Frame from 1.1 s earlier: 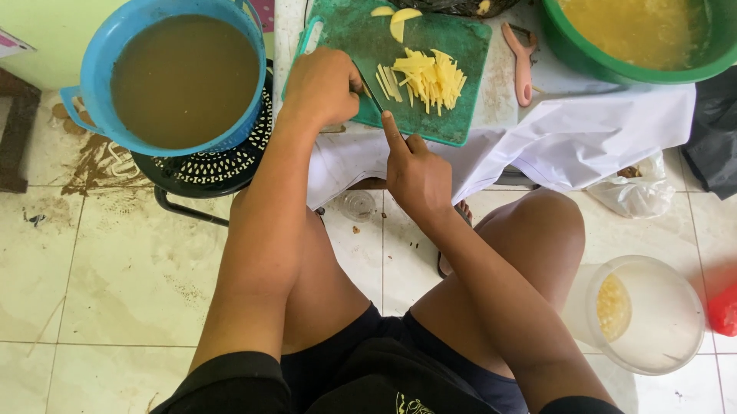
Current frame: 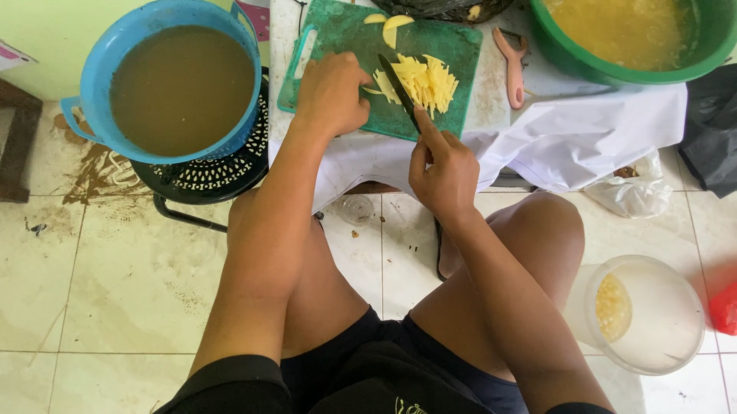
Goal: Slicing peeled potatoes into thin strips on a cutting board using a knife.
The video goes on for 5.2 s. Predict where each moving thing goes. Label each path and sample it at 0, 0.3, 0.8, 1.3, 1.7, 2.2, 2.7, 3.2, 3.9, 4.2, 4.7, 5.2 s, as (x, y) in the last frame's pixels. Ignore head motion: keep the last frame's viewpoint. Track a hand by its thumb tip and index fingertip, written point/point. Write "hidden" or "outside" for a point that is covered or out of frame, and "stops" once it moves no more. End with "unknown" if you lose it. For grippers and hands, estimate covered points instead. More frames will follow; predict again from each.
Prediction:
black-handled kitchen knife: (405, 99) (397, 106) (400, 95) (398, 103) (484, 78) (487, 78) (462, 67) (402, 96) (372, 99) (367, 100) (365, 107) (361, 101)
half-moon potato slice: (398, 21) (398, 21) (398, 21) (398, 21) (401, 21) (405, 19) (388, 1) (372, 38) (352, 88) (356, 95) stops
left hand: (356, 98)/(365, 88) (359, 98)/(363, 99) (360, 90)/(364, 90) (341, 55)/(341, 45) (394, 29)/(394, 17) (384, 33)/(395, 15) (367, 3)/outside (328, 43)/(333, 34) (342, 101)/(343, 97) stops
right hand: (428, 144)/(420, 108) (420, 148)/(411, 114) (426, 141)/(416, 107) (424, 142)/(415, 111) (497, 127)/(501, 90) (500, 125)/(503, 90) (478, 109)/(481, 75) (415, 134)/(418, 101) (386, 148)/(388, 111) (385, 151)/(381, 113) (381, 158)/(376, 118) (379, 153)/(372, 113)

